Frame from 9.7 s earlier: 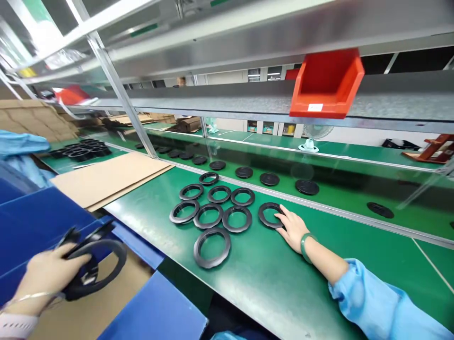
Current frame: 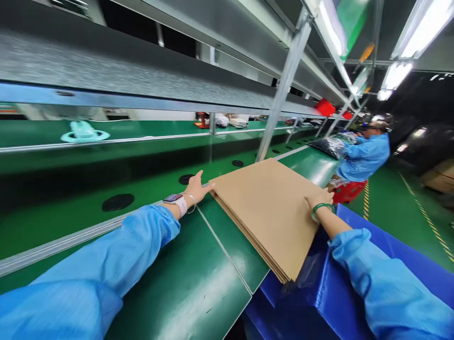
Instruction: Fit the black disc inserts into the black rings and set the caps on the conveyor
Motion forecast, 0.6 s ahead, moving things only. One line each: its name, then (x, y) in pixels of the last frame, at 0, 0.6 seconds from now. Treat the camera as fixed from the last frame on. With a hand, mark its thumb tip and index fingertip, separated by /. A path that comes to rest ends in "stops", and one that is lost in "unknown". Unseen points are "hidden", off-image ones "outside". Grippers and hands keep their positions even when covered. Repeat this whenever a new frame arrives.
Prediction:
left hand: (213, 185)/(201, 172) outside

